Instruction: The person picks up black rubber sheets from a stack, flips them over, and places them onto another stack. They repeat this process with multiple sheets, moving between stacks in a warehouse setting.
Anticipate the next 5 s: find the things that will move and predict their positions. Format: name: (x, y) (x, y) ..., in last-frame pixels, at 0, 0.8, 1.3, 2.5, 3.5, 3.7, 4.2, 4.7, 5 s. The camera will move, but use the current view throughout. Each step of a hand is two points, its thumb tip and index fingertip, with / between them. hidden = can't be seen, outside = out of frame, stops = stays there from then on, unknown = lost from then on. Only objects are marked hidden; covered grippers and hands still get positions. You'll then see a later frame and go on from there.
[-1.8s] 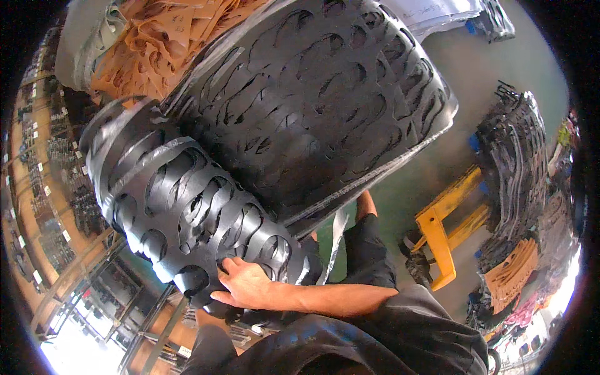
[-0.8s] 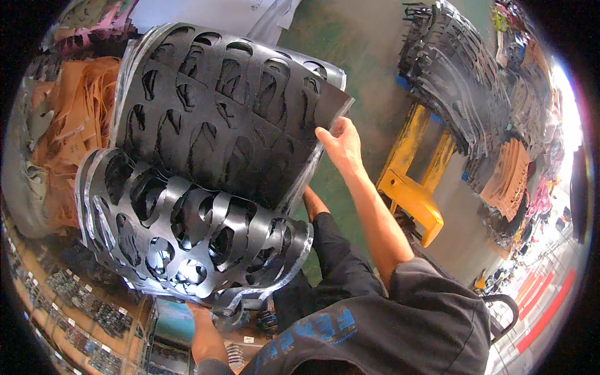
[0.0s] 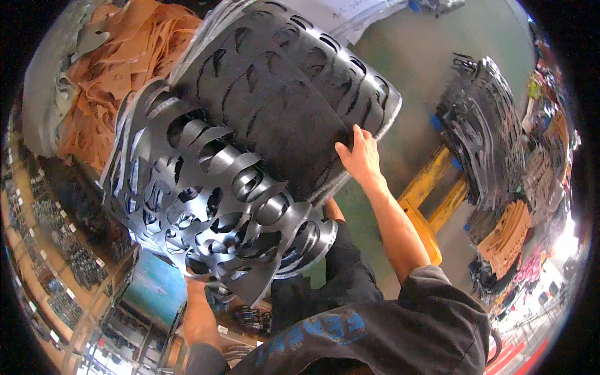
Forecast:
bundle of black perforated rubber sheets: (206, 206) (206, 209) (210, 202) (206, 215) (213, 200) (216, 199) (215, 200) (214, 198) (213, 191)
black perforated rubber sheet: (267, 108) (222, 165) hidden hidden hidden hidden hidden hidden hidden
black perforated rubber sheet: hidden (290, 100) (285, 99) (193, 199) hidden hidden hidden hidden hidden
black perforated rubber sheet: hidden hidden hidden (269, 111) (288, 98) (292, 99) (211, 209) hidden hidden
right hand: (345, 139)/(357, 123) (291, 216)/(291, 212) (387, 99)/(396, 107) (234, 232)/(245, 217) (383, 102)/(394, 104) (395, 101)/(400, 103) (261, 316)/(259, 307) (364, 100)/(376, 86) (357, 111)/(357, 115)

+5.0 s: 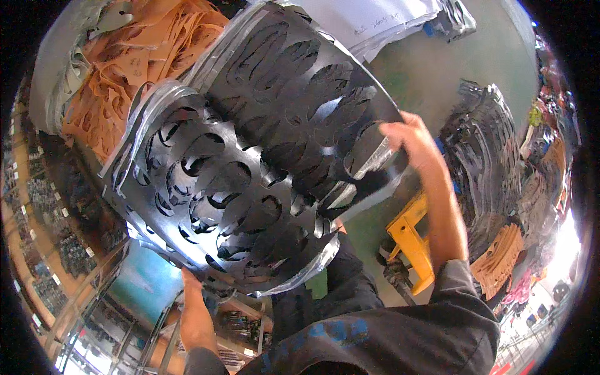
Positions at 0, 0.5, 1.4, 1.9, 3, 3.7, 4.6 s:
black perforated rubber sheet: (300, 112) (223, 194) hidden hidden hidden hidden hidden
right hand: (377, 128)/(376, 131) (255, 301)/(250, 288) (279, 204)/(283, 193) (306, 204)/(305, 197) (257, 294)/(252, 288) (373, 110)/(381, 108) (370, 108)/(380, 104)

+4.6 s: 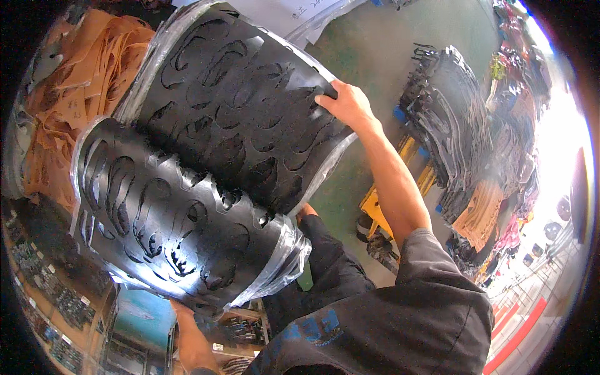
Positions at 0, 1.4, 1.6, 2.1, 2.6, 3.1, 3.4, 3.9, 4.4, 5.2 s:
bundle of black perforated rubber sheets: (183, 220) (184, 214) (183, 209) (182, 213) (182, 212) (185, 203) (184, 204) (176, 196) (158, 270) (175, 350)
black perforated rubber sheet: hidden (244, 97) (244, 97) (244, 92) (202, 190) hidden hidden hidden hidden hidden
left hand: (168, 290)/(179, 283) (166, 282)/(176, 273) (165, 281)/(176, 272) (163, 286)/(173, 279) (166, 279)/(173, 271) (164, 280)/(174, 272) (164, 281)/(174, 273) (166, 272)/(178, 265) (175, 336)/(171, 325) outside
right hand: (318, 99)/(328, 91) (227, 300)/(215, 281) (225, 308)/(208, 285) (330, 81)/(336, 78) (208, 313)/(176, 292) (308, 94)/(314, 90) (317, 72)/(325, 59) (206, 147)/(225, 141) (195, 276)/(226, 271) (216, 332)/(219, 323)

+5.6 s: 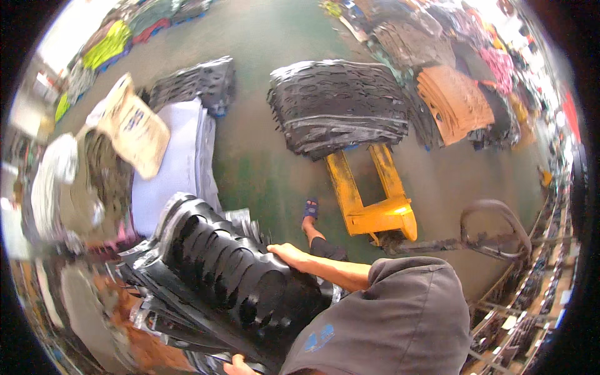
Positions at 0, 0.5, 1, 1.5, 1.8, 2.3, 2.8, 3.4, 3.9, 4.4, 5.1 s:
bundle of black perforated rubber sheets: (234, 281) (317, 156) (349, 126) (358, 133) (348, 162) stops
left hand: (242, 354)/(240, 354) (304, 197)/(303, 183) (336, 135)/(333, 136) (295, 135)/(296, 140) (233, 167)/(236, 170) (223, 164)/(227, 169) (215, 97)/(219, 101) (240, 67)/(243, 67) (212, 47)/(215, 49) (212, 45)/(211, 46) (194, 37)/(196, 38)
right hand: (269, 248)/(273, 261) (394, 142)/(382, 152) (388, 126)/(393, 134) (377, 141)/(388, 147) (376, 137)/(381, 141) (313, 125)/(315, 130) (297, 72)/(299, 75) (283, 23)/(284, 24) (254, 22)/(256, 23) (230, 19)/(231, 20) (203, 24)/(203, 24)

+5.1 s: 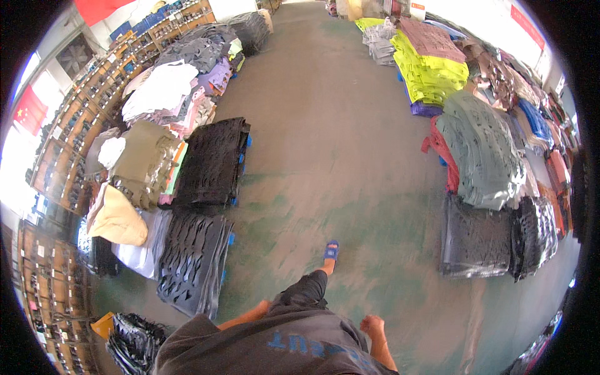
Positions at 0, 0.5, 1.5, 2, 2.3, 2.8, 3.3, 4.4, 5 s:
left hand: (277, 310)/(273, 313) (301, 187)/(301, 192) (293, 107)/(293, 108) (286, 67)/(287, 69) (291, 63)/(292, 65) (266, 39)/(266, 40) (275, 38)/(275, 39) (254, 21)/(249, 21) (250, 22)/(248, 23)
right hand: (366, 319)/(367, 320) (391, 249)/(390, 252) (369, 104)/(370, 104) (346, 74)/(347, 75) (330, 39)/(331, 40) (318, 44)/(320, 46) (304, 23)/(305, 24) (293, 18)/(294, 19) (287, 16)/(288, 16)

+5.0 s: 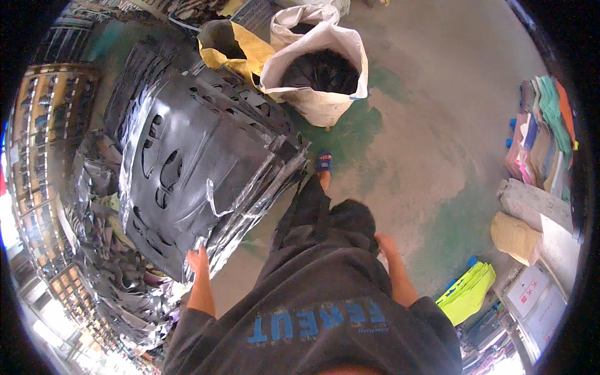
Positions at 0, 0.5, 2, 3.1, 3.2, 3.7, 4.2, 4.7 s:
left hand: (202, 247)/(198, 252) (245, 182)/(239, 174) (191, 165)/(172, 166) (190, 167)/(169, 167) (189, 166)/(169, 167) (191, 163)/(171, 165) (190, 152)/(173, 156) (182, 245)/(172, 244)
right hand: (376, 233)/(375, 236) (331, 127)/(327, 121) (213, 111)/(228, 93) (219, 109)/(229, 97) (218, 109)/(227, 97) (215, 105)/(225, 93) (205, 150)/(193, 133) (208, 151)/(197, 118)

